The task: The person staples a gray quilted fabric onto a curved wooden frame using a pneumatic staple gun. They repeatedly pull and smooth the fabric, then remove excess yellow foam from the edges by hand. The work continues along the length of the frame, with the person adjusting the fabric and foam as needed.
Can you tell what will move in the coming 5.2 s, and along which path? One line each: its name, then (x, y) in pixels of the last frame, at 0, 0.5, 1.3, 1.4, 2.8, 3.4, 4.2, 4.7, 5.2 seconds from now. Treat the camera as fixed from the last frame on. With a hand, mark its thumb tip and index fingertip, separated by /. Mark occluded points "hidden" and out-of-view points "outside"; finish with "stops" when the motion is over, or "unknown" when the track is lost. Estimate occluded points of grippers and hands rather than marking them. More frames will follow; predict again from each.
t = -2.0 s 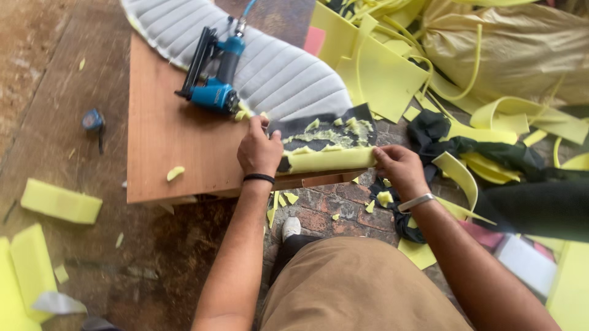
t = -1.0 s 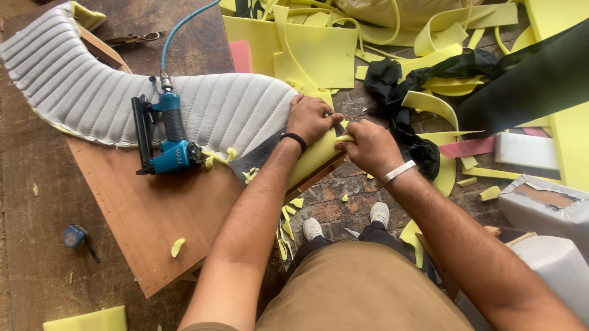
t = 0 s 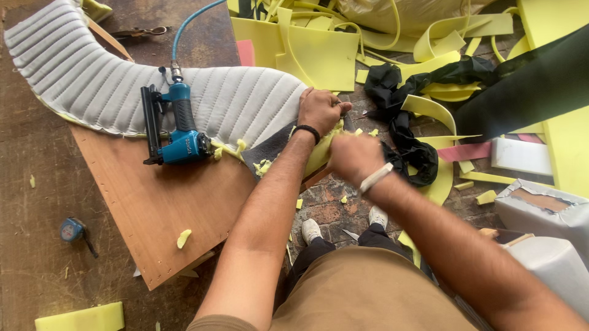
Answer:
yellow foam strip: (322, 152) (325, 151) (322, 152) (324, 151) (313, 167) (307, 174) (304, 176) (302, 172) hidden
left hand: (352, 104)/(341, 113) (353, 104)/(343, 110) (350, 101)/(340, 111) (351, 102)/(341, 111) (331, 122)/(321, 117) (339, 123)/(321, 114) (336, 120)/(322, 115) (334, 119)/(318, 109) (302, 139)/(281, 132)
right hand: (328, 159)/(337, 159) (336, 135)/(352, 136) (330, 173)/(333, 168) (341, 155)/(345, 154) (329, 147)/(340, 151) (320, 184)/(320, 183) (313, 170)/(325, 174) (299, 215)/(292, 210) (301, 180)/(312, 177)

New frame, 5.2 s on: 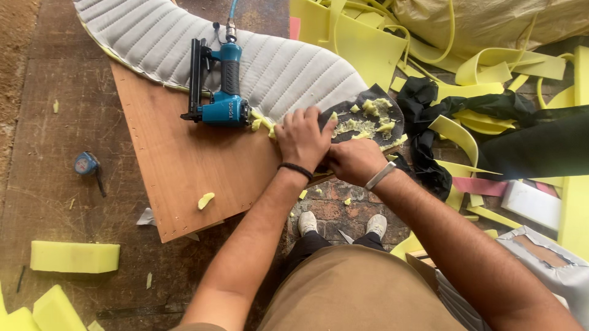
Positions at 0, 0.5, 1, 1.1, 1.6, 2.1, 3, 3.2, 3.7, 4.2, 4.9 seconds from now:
gray quilted fabric: (254, 70) (256, 74) (260, 75) (261, 75) (259, 76) (262, 76) (265, 73) (264, 70) (270, 70) (268, 70) (263, 68)
left hand: (335, 124)/(317, 112) (334, 129)/(318, 127) (337, 128)/(320, 127) (337, 128)/(320, 127) (338, 127)/(321, 127) (337, 126)/(321, 126) (332, 118)/(321, 118) (332, 116)/(323, 117) (333, 117)/(322, 118) (333, 119)/(323, 120) (377, 217)/(367, 212)
right hand: (324, 163)/(334, 163) (332, 162)/(343, 165) (390, 188)/(383, 172) (369, 179)/(363, 173) (351, 144)/(351, 148) (331, 165)/(338, 154) (383, 139)/(387, 130) (360, 147)/(364, 137) (415, 122)/(413, 125) (410, 111)/(401, 111) (439, 138)/(426, 145)

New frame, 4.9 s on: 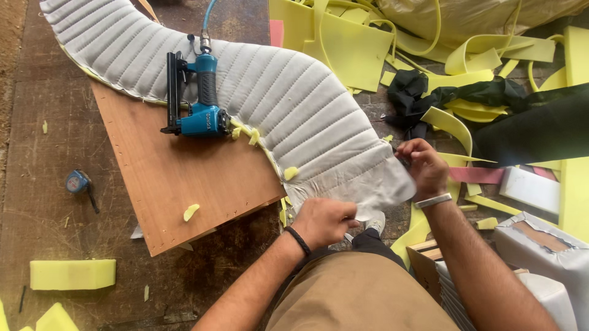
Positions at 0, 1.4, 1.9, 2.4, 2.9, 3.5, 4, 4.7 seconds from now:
blue pneumatic staple gun: (199, 95) (199, 95) (199, 95) (199, 95) (199, 95) (196, 151) (259, 168) (328, 249)
gray quilted fabric: (234, 78) (281, 132) (292, 136) (296, 141) (309, 123) (280, 114) (232, 105) (291, 113)
left hand: (357, 223)/(348, 218) (311, 229)/(307, 227) (313, 231)/(314, 233) (300, 232)/(292, 230) (307, 232)/(301, 223) (305, 232)/(308, 225) (292, 221)/(291, 217) (276, 215)/(278, 204)
right hand: (414, 141)/(402, 148) (376, 172)/(367, 171) (321, 230)/(321, 233) (316, 228)/(314, 230) (280, 167)/(241, 155) (246, 161)/(189, 142) (269, 187)/(251, 147) (336, 256)/(325, 226)

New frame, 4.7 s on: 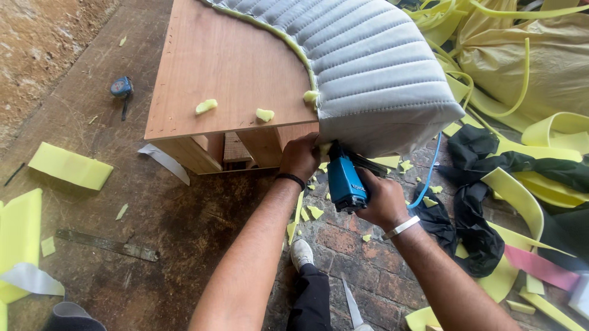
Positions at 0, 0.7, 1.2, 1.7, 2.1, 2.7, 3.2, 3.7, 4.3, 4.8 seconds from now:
blue pneumatic staple gun: (352, 179) (391, 183) (461, 160) (432, 174) (439, 148) (415, 144) (403, 194) (414, 185) (416, 184) (390, 148)
gray quilted fabric: (361, 48) (321, 21) (317, 32) (316, 27) (335, 39) (317, 27) (314, 49) (312, 62) (329, 35) (293, 48)
left hand: (315, 146)/(321, 136) (302, 145)/(306, 135) (394, 115)/(400, 83) (390, 164)/(408, 143) (419, 162)/(414, 144) (387, 135)/(385, 124) (380, 147)/(377, 140) (386, 147)/(381, 139) (384, 124)/(381, 120) (368, 169)/(364, 159)
right hand: (358, 204)/(357, 168) (376, 197)/(391, 187) (399, 171)/(407, 163) (385, 187)/(397, 180) (392, 165)/(399, 159) (386, 159)/(388, 159) (383, 199)/(379, 200) (394, 190)/(383, 187) (381, 196)/(382, 193) (356, 176)/(356, 173)

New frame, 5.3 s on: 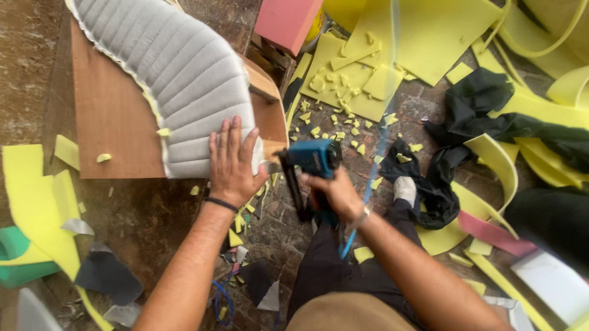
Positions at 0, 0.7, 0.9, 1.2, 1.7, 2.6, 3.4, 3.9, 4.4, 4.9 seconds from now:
blue pneumatic staple gun: (311, 175) (295, 192) (304, 191) (321, 200) (323, 202) (314, 204) (301, 181) (321, 186) (389, 106) (347, 56)
gray quilted fabric: (170, 60) (171, 71) (172, 69) (170, 73) (173, 77) (175, 77) (172, 91) (184, 89) (174, 96) (186, 122)
curved wooden frame: (118, 120) (118, 120) (118, 120) (118, 120) (118, 120) (118, 120) (118, 120) (124, 141) (119, 164) (121, 198)
left hand: (261, 159)/(253, 125) (256, 164)/(253, 136) (263, 162)/(246, 128) (279, 167)/(273, 152) (278, 163)/(277, 161) (243, 127)/(229, 101) (212, 137)/(211, 125) (224, 133)/(220, 117) (268, 241)/(243, 204) (224, 248)/(189, 254)
right hand: (303, 180)/(308, 177) (289, 198)/(282, 198) (297, 199)/(290, 197) (313, 204)/(303, 203) (312, 204)/(302, 204) (304, 203)/(295, 204) (309, 184)/(301, 189) (324, 193)/(319, 194) (373, 128)/(383, 133) (358, 73)/(362, 73)

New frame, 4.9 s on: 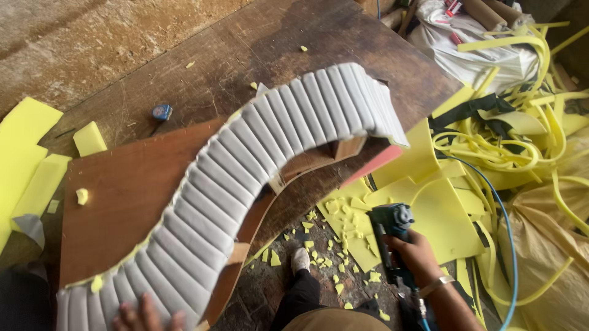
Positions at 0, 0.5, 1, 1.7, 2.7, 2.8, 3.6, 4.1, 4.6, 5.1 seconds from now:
blue pneumatic staple gun: (394, 239) (408, 103) (388, 46) (390, 33) (390, 33) (390, 33) hidden hidden hidden hidden
gray quilted fabric: (230, 165) (222, 130) (218, 152) (224, 166) (244, 142) (225, 141) (192, 159) (200, 162) (199, 169) (200, 161)
curved wooden frame: (129, 202) (129, 115) (148, 104) (154, 115) (184, 65) (181, 70) (183, 102) stops
brass-handled scissors: hidden (325, 48) (325, 48) (325, 21) (314, 38) (314, 38) hidden hidden hidden hidden
left hand: (182, 305)/(147, 291) (270, 146)/(253, 106) (252, 173)/(247, 128) (269, 178)/(255, 132) (280, 182)/(298, 145) (260, 182)/(276, 153) (266, 252)/(240, 245) (251, 246)/(233, 247) (264, 262)/(251, 258) (255, 244)/(238, 250)
right hand: (387, 239)/(388, 238) (404, 119)/(408, 118) (383, 71)/(380, 52) (321, 64)/(319, 56) (349, 156)/(360, 162) (330, 171)/(337, 175) (255, 229)/(247, 219) (250, 235)/(228, 228) (255, 238)/(243, 241) (247, 244)/(229, 244)

